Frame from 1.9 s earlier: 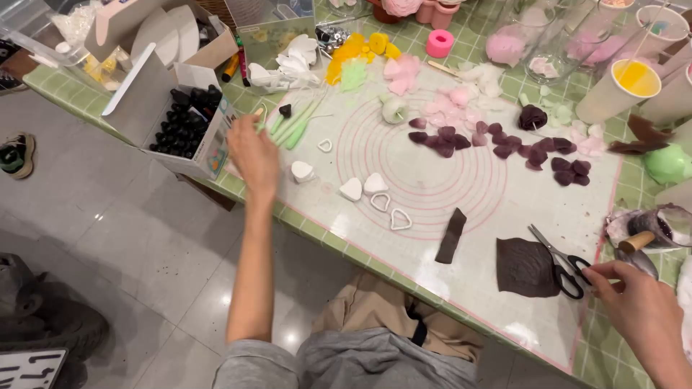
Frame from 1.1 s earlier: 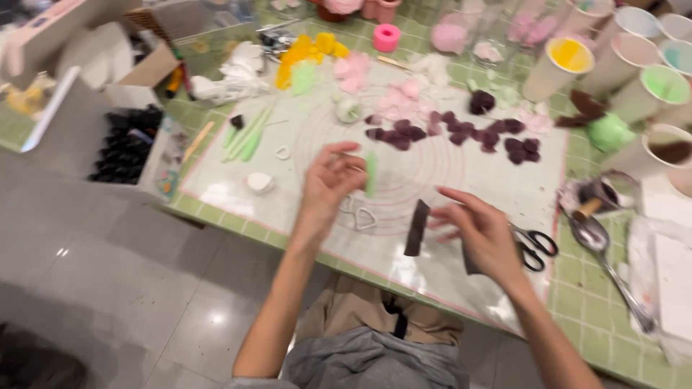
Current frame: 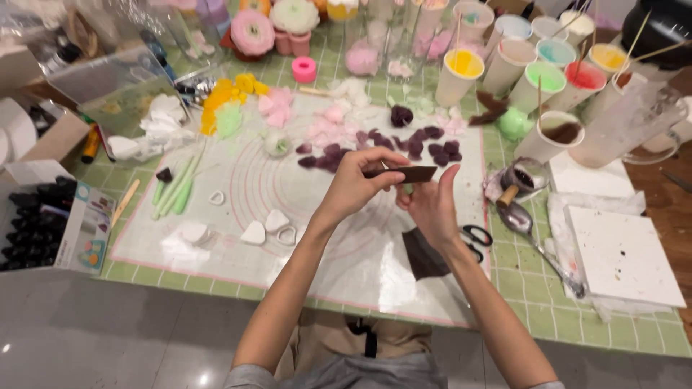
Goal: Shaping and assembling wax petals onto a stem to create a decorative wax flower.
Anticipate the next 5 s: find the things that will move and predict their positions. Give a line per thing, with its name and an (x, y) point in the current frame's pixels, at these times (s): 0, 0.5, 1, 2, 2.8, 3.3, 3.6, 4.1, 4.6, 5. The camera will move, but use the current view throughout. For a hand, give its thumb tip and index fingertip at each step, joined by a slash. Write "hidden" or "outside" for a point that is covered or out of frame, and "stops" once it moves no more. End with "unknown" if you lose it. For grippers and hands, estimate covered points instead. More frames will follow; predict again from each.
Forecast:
dark purple wax strip: (409, 173) (403, 152) (401, 164) (398, 165) (402, 175) (404, 174) (403, 173) (406, 178) (410, 175) (408, 184)
left hand: (402, 178)/(405, 164) (406, 151)/(389, 134) (408, 170)/(410, 157) (407, 166)/(406, 141) (404, 176)/(405, 164) (405, 175)/(408, 160) (411, 170)/(412, 160) (414, 183)/(423, 166) (407, 164)/(416, 160) (409, 171)/(417, 163)
right hand: (444, 164)/(396, 170) (425, 150)/(407, 160) (425, 159)/(403, 167) (414, 172)/(409, 156) (424, 176)/(415, 178) (422, 167)/(406, 169) (426, 165)/(419, 165) (433, 169)/(420, 171) (425, 167)/(418, 163) (420, 170)/(420, 172)

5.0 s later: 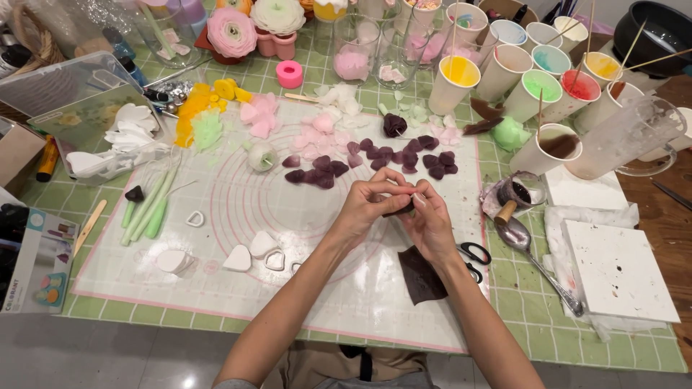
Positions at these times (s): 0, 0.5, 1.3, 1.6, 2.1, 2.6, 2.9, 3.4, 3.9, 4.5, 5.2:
dark purple wax strip: (402, 207) (403, 196) (413, 187) (406, 188) (410, 195) (399, 205) (399, 205) (413, 187) (413, 189) (410, 186) (420, 198)
left hand: (406, 199)/(415, 190) (411, 193)/(414, 181) (413, 195)/(413, 169) (408, 195)/(407, 183) (407, 195)/(410, 185) (407, 193)/(410, 188) (403, 193)/(414, 180) (419, 203)/(405, 194) (407, 196)/(399, 176) (410, 198)/(412, 178) (416, 208)/(418, 179)
right hand: (417, 195)/(416, 197) (426, 189)/(418, 184) (431, 186)/(416, 182) (422, 188)/(410, 187) (427, 191)/(413, 191) (420, 190)/(402, 191) (418, 192)/(400, 189) (434, 180)/(417, 170) (430, 185)/(409, 183) (431, 186)/(413, 174) (441, 196)/(422, 172)

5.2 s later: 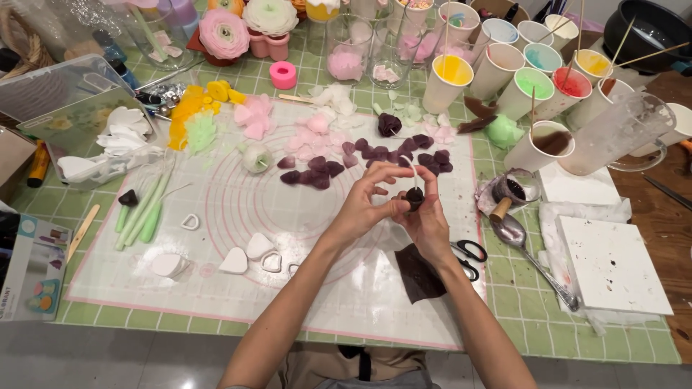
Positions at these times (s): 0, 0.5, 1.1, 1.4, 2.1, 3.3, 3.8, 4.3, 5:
dark purple wax strip: (414, 198) (402, 187) (405, 183) (401, 190) (399, 187) (401, 194) (396, 182) (397, 187) (392, 184)
left hand: (410, 208)/(412, 179) (399, 193)/(399, 181) (398, 190)/(401, 179) (397, 192)/(405, 167) (391, 186)/(401, 188) (396, 194)/(403, 189) (390, 181)/(397, 168) (395, 190)/(399, 176) (395, 189)/(395, 179)
right hand: (435, 195)/(416, 171) (402, 199)/(397, 174) (408, 194)/(408, 164) (410, 198)/(407, 168) (407, 191)/(402, 171) (394, 203)/(402, 179) (398, 194)/(395, 176) (396, 197)/(401, 178) (392, 198)/(399, 178)

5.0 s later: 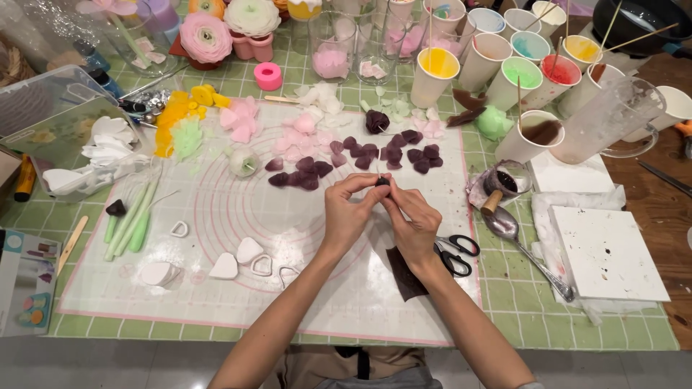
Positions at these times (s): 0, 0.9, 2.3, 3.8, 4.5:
dark purple wax strip: (383, 184) (384, 191) (388, 199) (380, 200) (376, 189)
left hand: (386, 188)/(386, 178) (385, 186)/(389, 180) (389, 192)/(396, 193) (380, 194)/(387, 191) (373, 181)/(388, 172)
right hand: (385, 198)/(390, 177) (379, 203)/(385, 181) (382, 210)/(380, 202) (373, 211)/(372, 198) (377, 206)/(372, 184)

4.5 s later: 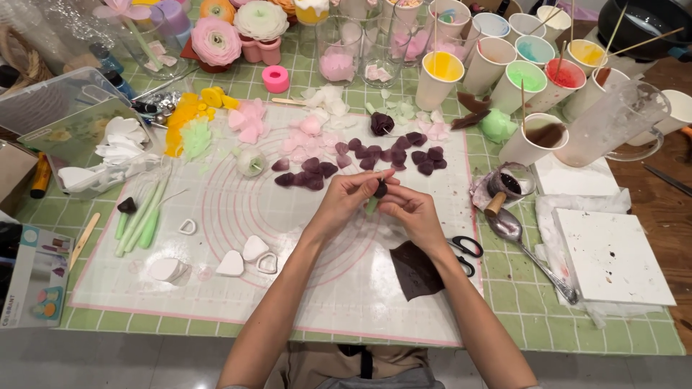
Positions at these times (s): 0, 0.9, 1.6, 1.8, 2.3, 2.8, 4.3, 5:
left hand: (377, 181)/(392, 172) (386, 193)/(392, 182) (378, 183)/(380, 167) (382, 192)/(385, 179) (372, 181)/(383, 174) (376, 189)/(379, 188) (372, 184)/(384, 179) (380, 192)/(395, 180)
right hand: (381, 206)/(377, 185) (385, 200)/(394, 184) (382, 202)/(388, 185) (380, 202)/(383, 183) (381, 201)/(391, 172) (379, 206)/(382, 170) (386, 199)/(373, 189) (392, 197)/(378, 188)

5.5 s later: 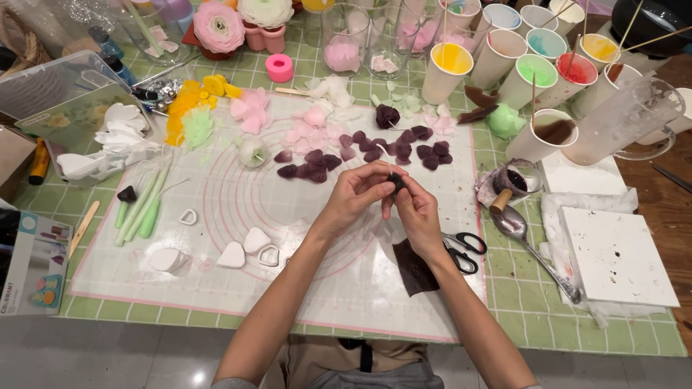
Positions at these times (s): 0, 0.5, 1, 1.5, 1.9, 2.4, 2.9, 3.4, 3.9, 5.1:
left hand: (390, 185)/(401, 178) (388, 184)/(401, 173) (388, 181)/(400, 176) (385, 180)/(390, 171) (385, 185)/(387, 179) (382, 178)/(387, 175) (385, 183)/(391, 181) (391, 186)/(401, 180) (385, 176)/(398, 157) (391, 188)/(392, 182)
right hand: (400, 189)/(384, 172) (399, 188)/(383, 176) (390, 191)/(383, 176) (382, 197)/(385, 174) (382, 196)/(382, 178) (382, 193)/(374, 193) (383, 195)/(376, 194) (383, 200)/(386, 187) (386, 196)/(393, 184) (380, 203)/(380, 204)

